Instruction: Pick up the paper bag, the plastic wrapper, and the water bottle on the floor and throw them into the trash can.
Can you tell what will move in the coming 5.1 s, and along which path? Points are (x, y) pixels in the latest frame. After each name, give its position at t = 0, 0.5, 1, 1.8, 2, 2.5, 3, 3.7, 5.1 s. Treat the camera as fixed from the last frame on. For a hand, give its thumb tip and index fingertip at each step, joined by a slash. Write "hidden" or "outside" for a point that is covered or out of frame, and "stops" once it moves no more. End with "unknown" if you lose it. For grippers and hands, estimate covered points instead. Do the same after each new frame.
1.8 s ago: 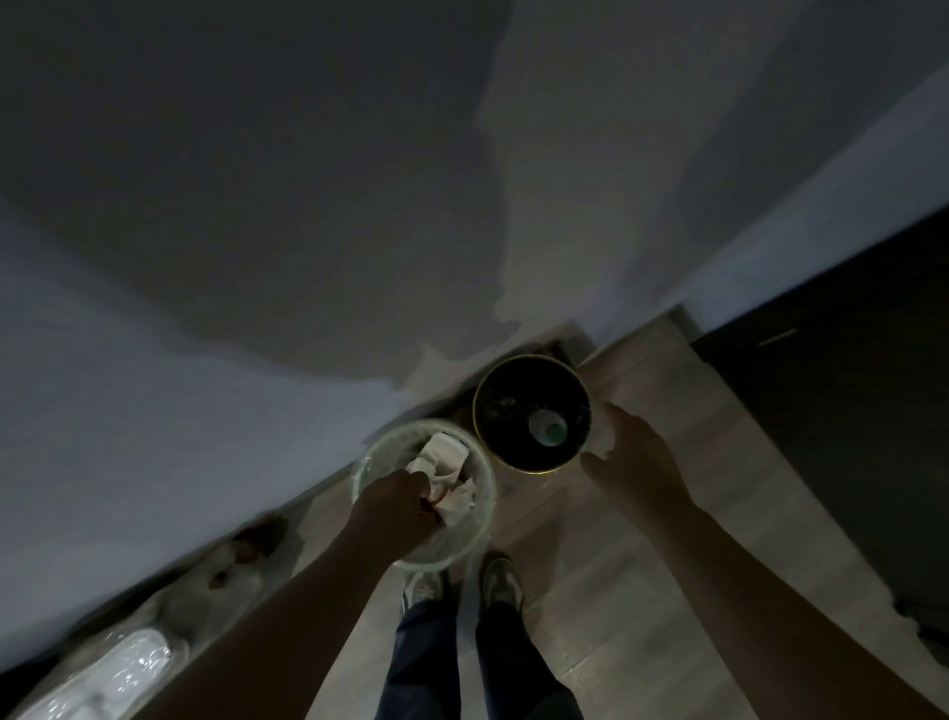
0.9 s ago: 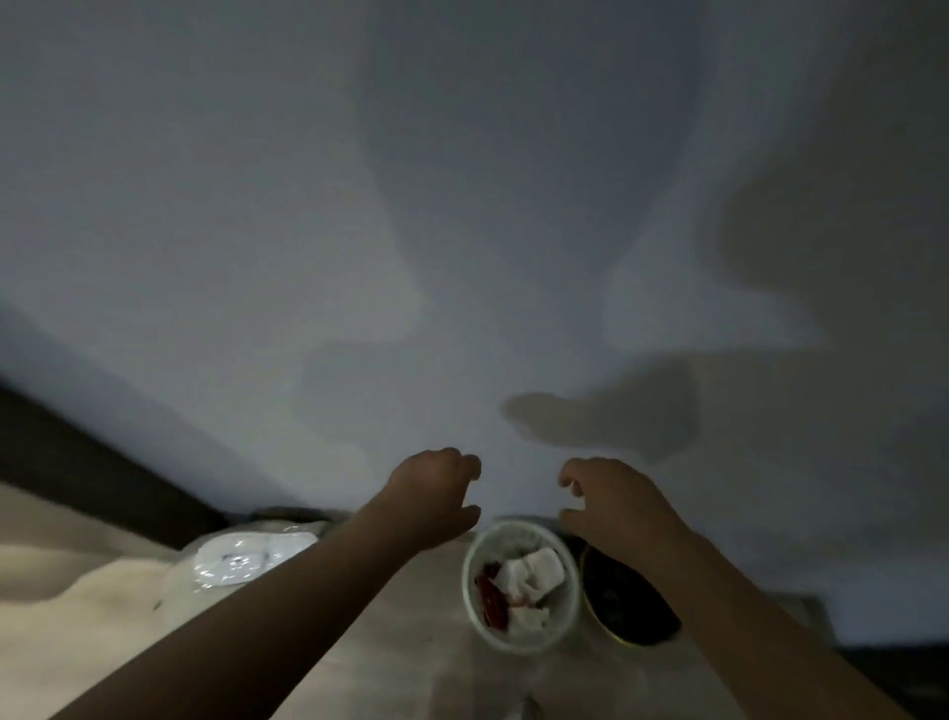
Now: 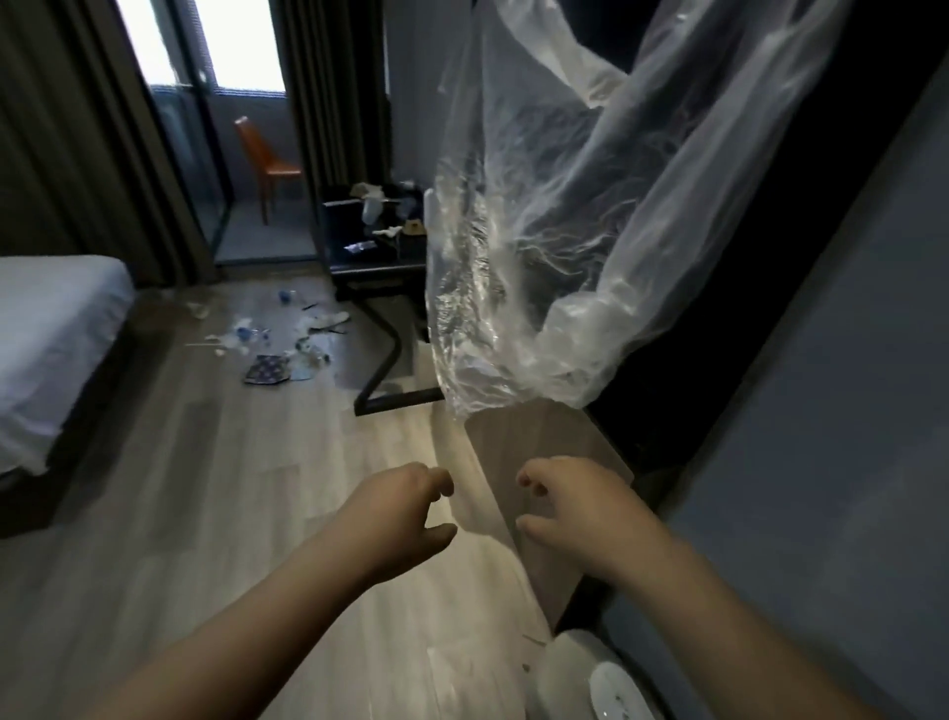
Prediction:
left hand: (462, 518)/(461, 479) (338, 358)/(331, 344) (216, 307)/(212, 299) (184, 227)/(184, 225) (186, 222)/(186, 220) (172, 206)/(174, 205) (194, 209)/(195, 210) (241, 274)/(240, 275) (268, 353)/(269, 347)
right hand: (513, 506)/(510, 472) (385, 334)/(377, 315) (259, 296)/(256, 286) (225, 227)/(224, 223) (226, 220)/(225, 216) (209, 204)/(211, 206) (231, 209)/(234, 211) (268, 275)/(272, 271) (290, 355)/(293, 349)

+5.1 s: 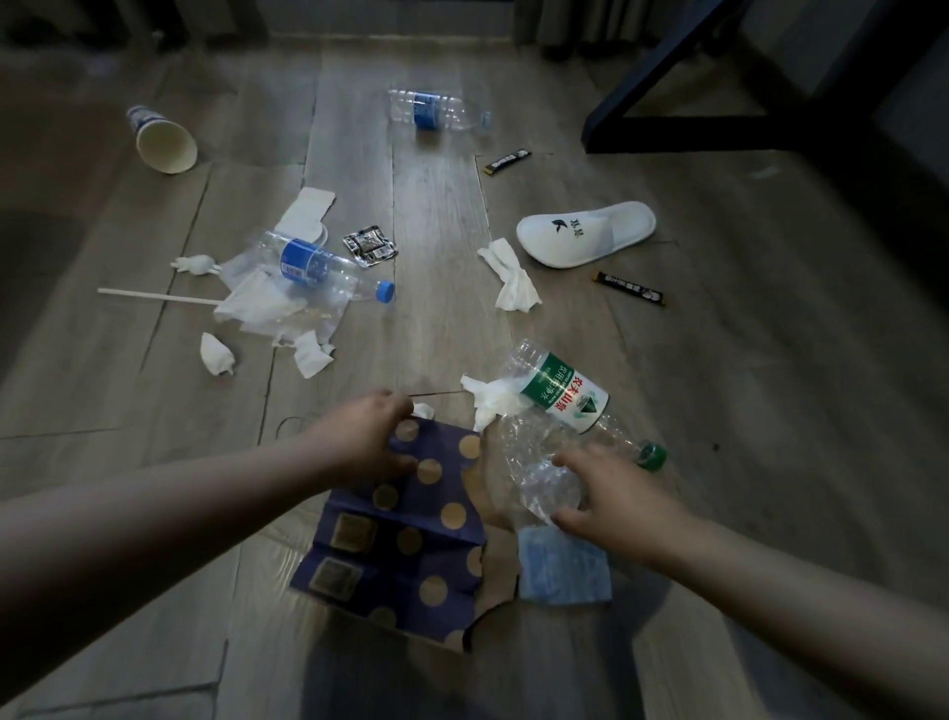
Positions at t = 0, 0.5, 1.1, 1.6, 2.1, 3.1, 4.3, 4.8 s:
navy paper bag with gold dots: (406, 531) (403, 535) (411, 562) (417, 572) (455, 532) (456, 563) (472, 549) (452, 447)
crumpled clear plastic wrapper with tissue: (534, 460) (531, 464) (518, 471) (523, 472) (529, 448) (545, 468) (536, 428) (489, 286)
green-label water bottle: (571, 396) (571, 396) (571, 396) (571, 396) (571, 396) (567, 400) (602, 386) (633, 279)
left hand: (420, 458)/(420, 404) (441, 466)/(435, 401) (437, 494)/(418, 437) (431, 497)/(430, 450) (447, 464)/(443, 442) (493, 494)/(523, 388) (487, 469)/(482, 449) (445, 361)/(433, 337)
right hand: (545, 505)/(543, 447) (537, 501)/(533, 437) (536, 491)/(536, 429) (548, 485)/(550, 465) (552, 472)/(558, 467) (581, 445)/(608, 385) (612, 440)/(642, 395) (643, 353)/(677, 303)

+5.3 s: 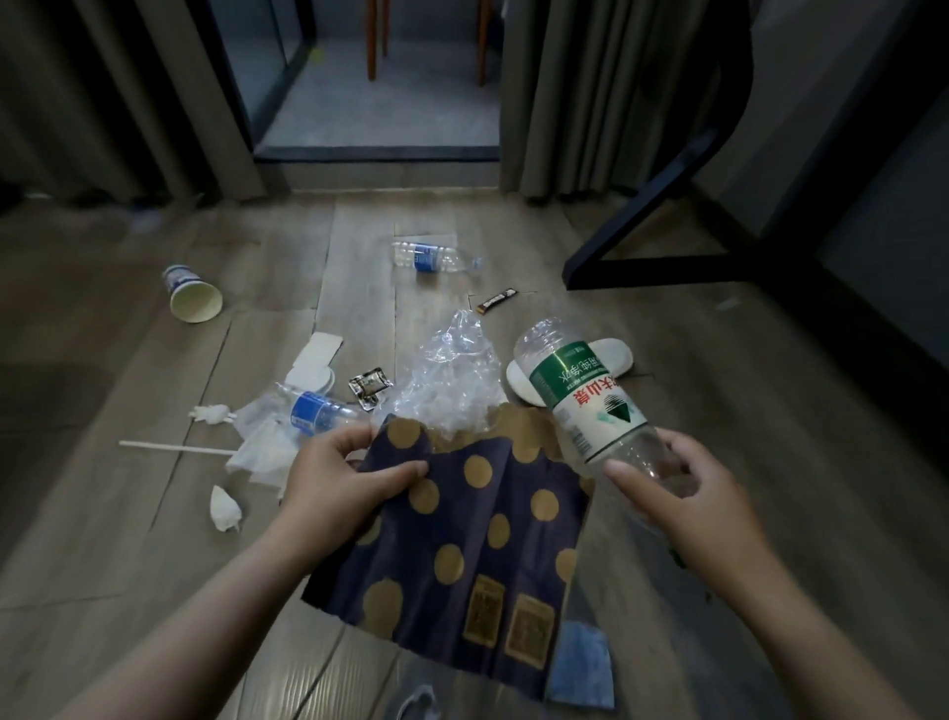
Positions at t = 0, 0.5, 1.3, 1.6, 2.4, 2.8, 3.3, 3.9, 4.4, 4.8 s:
navy paper bag with gold dots: (463, 546) (455, 523) hidden hidden hidden hidden hidden hidden hidden hidden
right hand: (610, 468)/(630, 429) (587, 468)/(606, 445) unknown

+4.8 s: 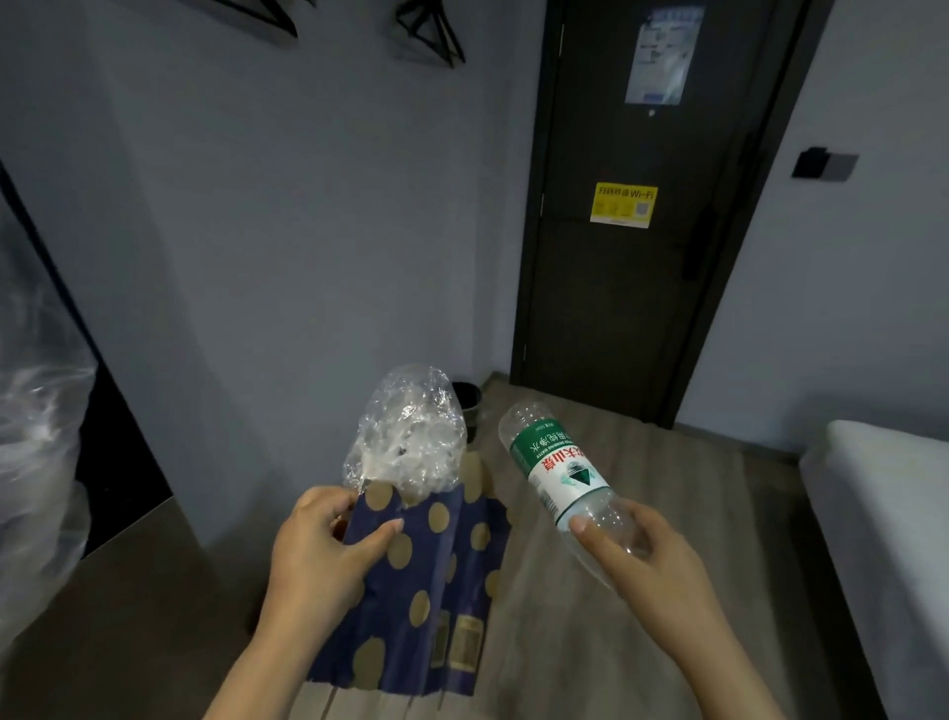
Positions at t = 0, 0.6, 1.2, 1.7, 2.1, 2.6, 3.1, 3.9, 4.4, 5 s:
navy paper bag with gold dots: (415, 586) (423, 406) (451, 336) (422, 333) (427, 337) (433, 370) (435, 413) (452, 429) stops
crumpled clear plastic wrapper with tissue: (408, 432) (424, 317) (446, 280) (422, 287) (427, 298) (426, 338) (429, 381) (420, 403) (426, 406) (429, 414)
green-label water bottle: (562, 474) (512, 357) (510, 307) (480, 312) (477, 325) (473, 348) (470, 385) (466, 394) (465, 397) (468, 402)
left hand: (397, 522)/(385, 525) (414, 361)/(405, 359) (444, 305)/(439, 298) (420, 304)/(417, 302) (424, 314)/(423, 306) (430, 348)/(426, 348) (430, 390)/(428, 389) (435, 409)/(430, 411) (437, 414)/(432, 417) (445, 423)/(440, 420)
right hand: (578, 521)/(602, 498) (508, 357)/(521, 357) (514, 293)/(526, 296) (480, 296)/(493, 301) (477, 306)/(489, 312) (474, 330)/(483, 334) (470, 368)/(480, 373) (465, 379)/(475, 383) (465, 381)/(475, 385) (466, 387)/(477, 393)

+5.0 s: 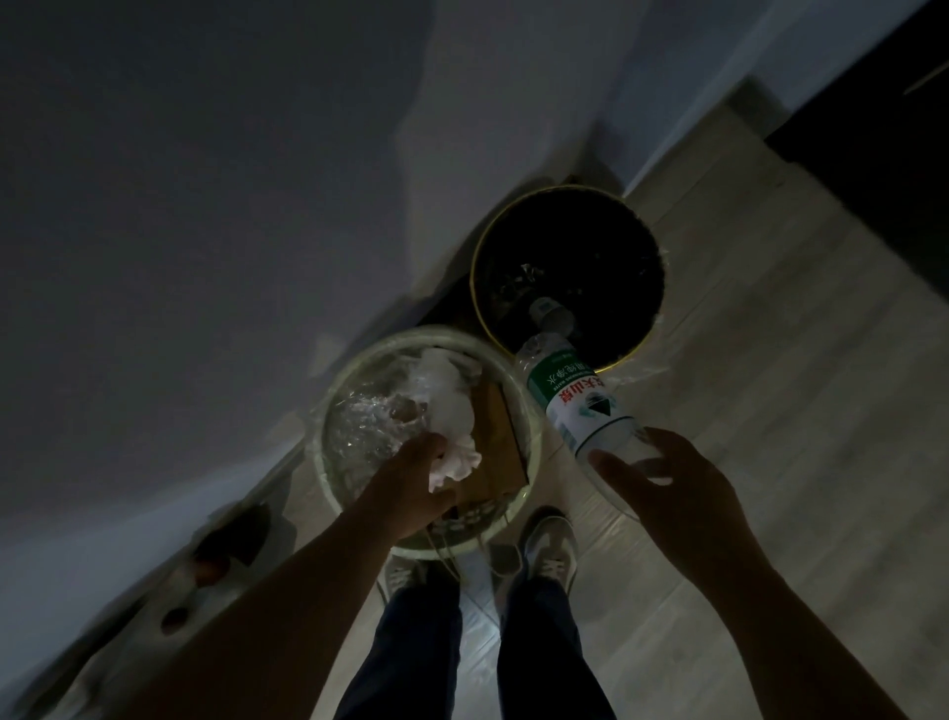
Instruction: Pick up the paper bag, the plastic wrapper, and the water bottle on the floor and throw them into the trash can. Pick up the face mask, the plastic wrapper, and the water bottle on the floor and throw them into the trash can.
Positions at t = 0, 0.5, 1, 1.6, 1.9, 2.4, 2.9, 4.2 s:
green-label water bottle: (580, 402) (602, 380) (553, 292) (553, 292) (553, 292) hidden hidden hidden
left hand: (457, 489)/(451, 436) (455, 471)/(441, 419) (427, 489)/(416, 438) unknown
right hand: (589, 462)/(633, 428) (618, 432)/(659, 403) (618, 411)/(652, 348) unknown

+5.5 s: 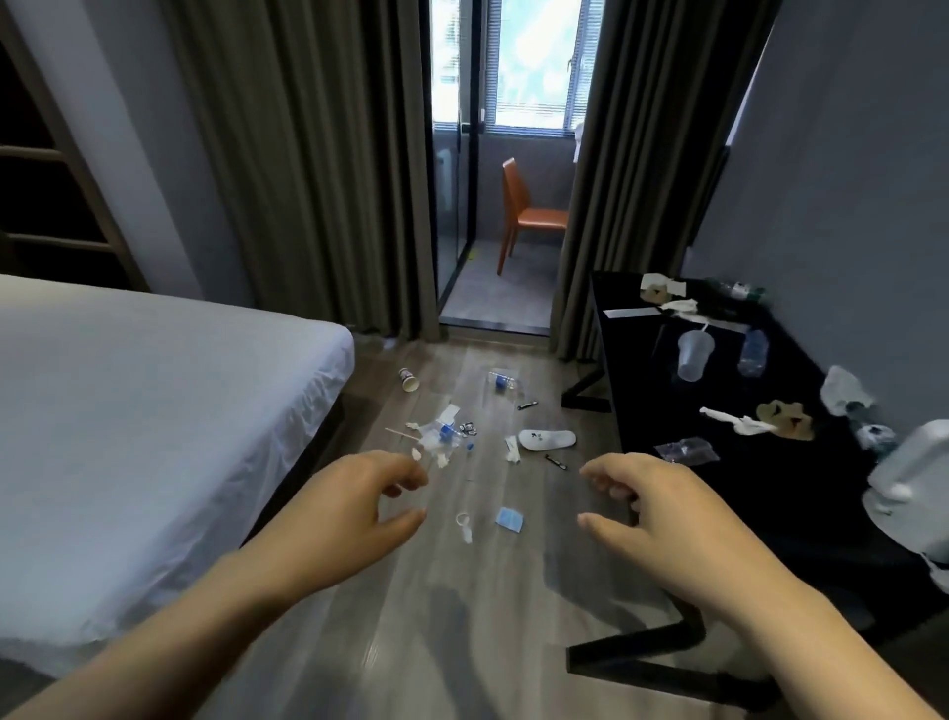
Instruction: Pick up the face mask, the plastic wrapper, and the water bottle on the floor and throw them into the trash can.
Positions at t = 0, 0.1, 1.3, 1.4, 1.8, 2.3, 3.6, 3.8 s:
left hand: (427, 513)/(434, 483) (432, 484)/(436, 461) (411, 315)/(415, 312) (419, 307)/(422, 306) (447, 310)/(450, 311) (470, 368)/(472, 370) (463, 481)/(470, 478) (452, 483)/(459, 481)
right hand: (571, 517)/(569, 468) (556, 484)/(555, 446) (464, 330)/(470, 324) (470, 327)/(475, 323) (491, 332)/(497, 332) (498, 394)/(504, 395) (491, 510)/(501, 501) (493, 516)/(505, 507)

